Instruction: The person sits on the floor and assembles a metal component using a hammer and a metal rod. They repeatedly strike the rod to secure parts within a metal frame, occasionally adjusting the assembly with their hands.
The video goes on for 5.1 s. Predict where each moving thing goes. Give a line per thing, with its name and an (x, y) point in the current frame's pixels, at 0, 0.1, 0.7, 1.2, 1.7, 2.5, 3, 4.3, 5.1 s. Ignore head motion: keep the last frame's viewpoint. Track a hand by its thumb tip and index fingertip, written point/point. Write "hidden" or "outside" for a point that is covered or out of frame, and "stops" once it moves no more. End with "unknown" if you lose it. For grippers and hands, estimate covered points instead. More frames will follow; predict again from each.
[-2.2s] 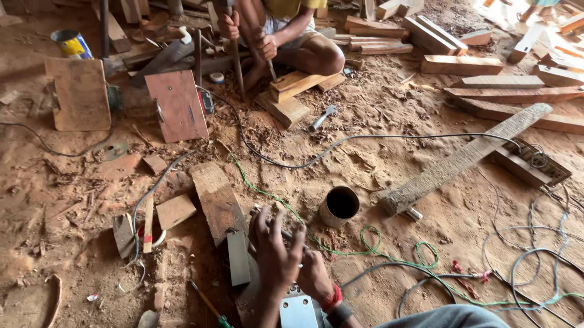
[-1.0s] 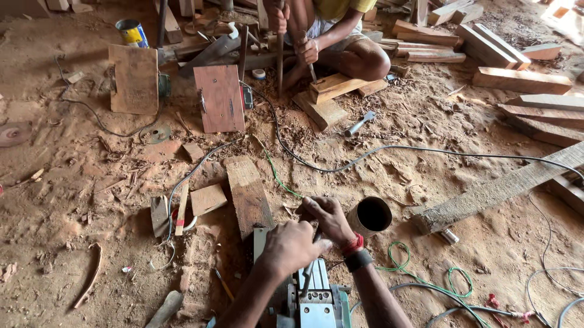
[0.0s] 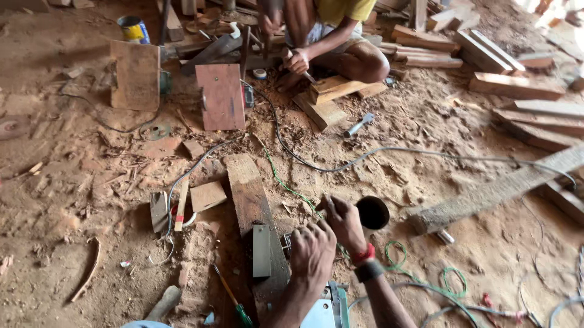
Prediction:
T-handle metal socket wrench: (321, 215) (318, 213) (320, 225) (323, 231) (329, 228) (332, 226) (330, 231) (333, 234) (324, 237)
electric hand planer: (321, 312) (321, 312) (321, 312) (321, 312) (321, 312) (321, 312) (321, 312) (328, 321) (318, 301)
left hand: (324, 240)/(319, 214) (323, 244)/(321, 217) (328, 245)/(321, 235) (328, 231)/(319, 233) (333, 230)/(322, 234) (333, 229)/(320, 237) (333, 233)/(322, 235) (349, 225)/(330, 232) (332, 245)/(329, 234)
right hand: (326, 201)/(318, 207) (322, 201)/(314, 206) (335, 225)/(285, 214) (345, 236)/(293, 232) (339, 241)/(300, 233) (338, 249)/(303, 228) (335, 250)/(303, 229) (331, 244)/(321, 246) (325, 262)/(323, 258)

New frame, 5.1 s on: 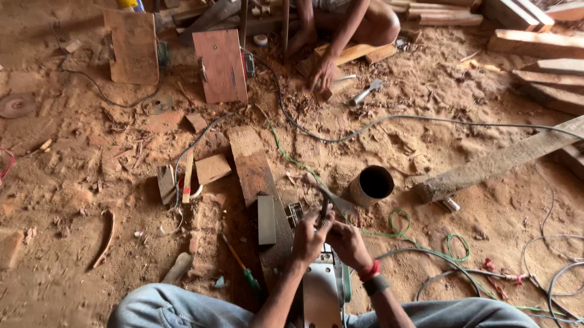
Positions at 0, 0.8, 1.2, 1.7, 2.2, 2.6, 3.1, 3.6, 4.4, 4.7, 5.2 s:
T-handle metal socket wrench: (324, 211) (329, 208) (331, 203) (334, 205) (330, 201) (326, 199) (324, 189) (325, 176) (348, 199) (202, 223) (203, 255)
electric hand planer: (322, 281) (322, 281) (322, 281) (322, 281) (322, 281) (322, 281) (322, 281) (322, 281) (332, 289) (326, 278) (326, 282)
left hand: (332, 220)/(329, 208) (320, 191)/(294, 186) (336, 194)/(295, 183) (338, 194)/(297, 183) (322, 189)/(311, 187) (319, 185)/(320, 191) (335, 189)/(332, 192) (341, 187)/(339, 188) (358, 181)/(354, 177) (255, 216)/(257, 214) (269, 192)/(258, 184)
right hand: (325, 236)/(323, 231) (324, 242)/(321, 237) (325, 243)/(323, 241) (346, 182)/(319, 177) (323, 190)/(311, 197) (316, 197)/(311, 203) (322, 201)/(318, 197) (323, 190)/(317, 183) (356, 252)/(356, 250) (348, 242)/(338, 246) (343, 252)/(335, 259)

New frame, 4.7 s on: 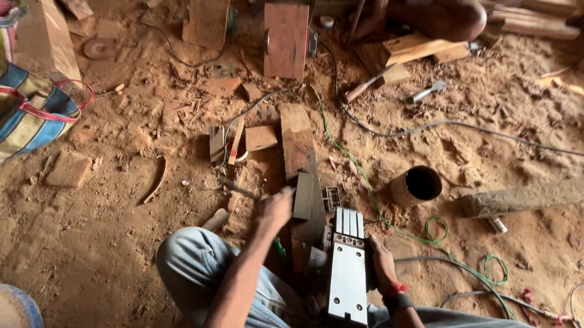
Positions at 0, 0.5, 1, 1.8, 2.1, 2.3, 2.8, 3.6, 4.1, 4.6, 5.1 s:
T-handle metal socket wrench: (243, 191) (239, 219) stops
left hand: (289, 195)/(291, 193) (307, 175)/(297, 165) (327, 242)/(316, 241) (333, 243)/(314, 238) (353, 238)/(325, 211) (367, 244)/(333, 206) (366, 246)/(332, 208) (325, 234)/(299, 216) (341, 241)/(310, 228) (339, 236)/(311, 216) (345, 236)/(321, 216)
right hand: (375, 237)/(364, 239) (369, 245)/(359, 250) (372, 249)/(363, 250) (364, 246)/(363, 251) (365, 250)/(365, 249) (371, 249)/(366, 244) (368, 249)/(365, 243) stops

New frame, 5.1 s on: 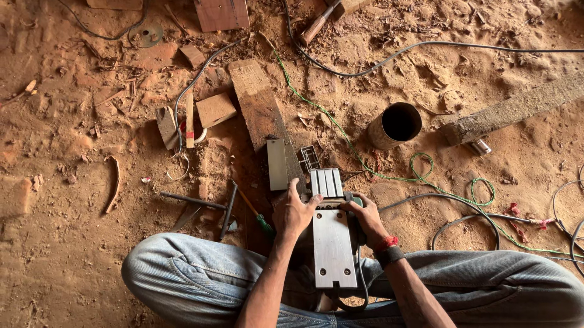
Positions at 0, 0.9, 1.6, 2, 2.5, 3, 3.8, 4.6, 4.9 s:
electric hand planer: (332, 231) (332, 225) (332, 213) (324, 214) (324, 213) (330, 209) (328, 214) (326, 210) (325, 208)
left hand: (322, 196)/(294, 178) (299, 192)/(289, 192) (315, 199)/(307, 187) (312, 197)/(304, 190) (307, 195)/(301, 192) (309, 193)/(307, 192) (309, 194)/(304, 192) (301, 183)/(297, 178) (311, 152)/(311, 161)
right hand: (345, 205)/(345, 197) (347, 200)/(344, 198) (353, 193)/(352, 191) (348, 192)/(351, 189) (348, 192)/(353, 187) (491, 1)/outside (362, 177)/(368, 163) (342, 189)/(363, 171) (345, 184)/(360, 170)

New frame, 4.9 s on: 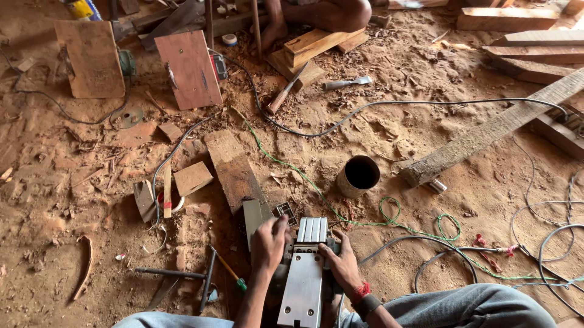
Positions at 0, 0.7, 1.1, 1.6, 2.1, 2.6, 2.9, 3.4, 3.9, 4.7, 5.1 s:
electric hand planer: (306, 273) (309, 277) (307, 279) (313, 282) (315, 283) (313, 287) stops
metal try square: hidden (315, 46) (317, 57) (317, 73) (296, 237) (308, 264) stops
left hand: (285, 218)/(286, 227) (316, 117)/(349, 91) (314, 82)/(328, 58) (315, 84)/(315, 76) (281, 260)/(281, 263) (299, 293)/(297, 293) (298, 294)/(297, 297) stops
right hand: (322, 245)/(335, 230) (328, 247)/(336, 235) (327, 250)/(334, 238) (332, 256)/(342, 245) (332, 254)/(336, 253) (329, 254)/(333, 253) (329, 252)/(334, 254) (330, 252)/(334, 252) (328, 256)/(333, 253) stops

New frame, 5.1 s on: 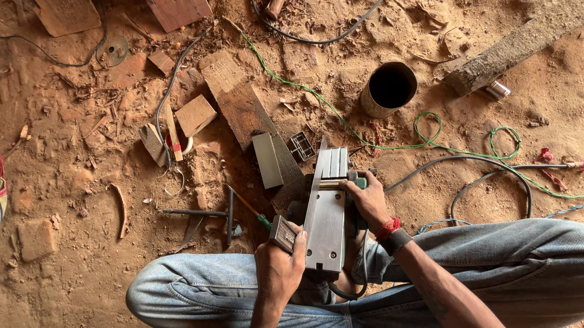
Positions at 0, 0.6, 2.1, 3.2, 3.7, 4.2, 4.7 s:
metal try square: (305, 207) (304, 207) (322, 208) (330, 205) (330, 205) (320, 206) (304, 212)
left hand: (303, 234)/(303, 235) (303, 234)/(302, 235) (318, 234)/(317, 231) (326, 234)/(325, 232) (326, 234)/(324, 232) (310, 231)/(312, 225) (301, 239)/(301, 235)

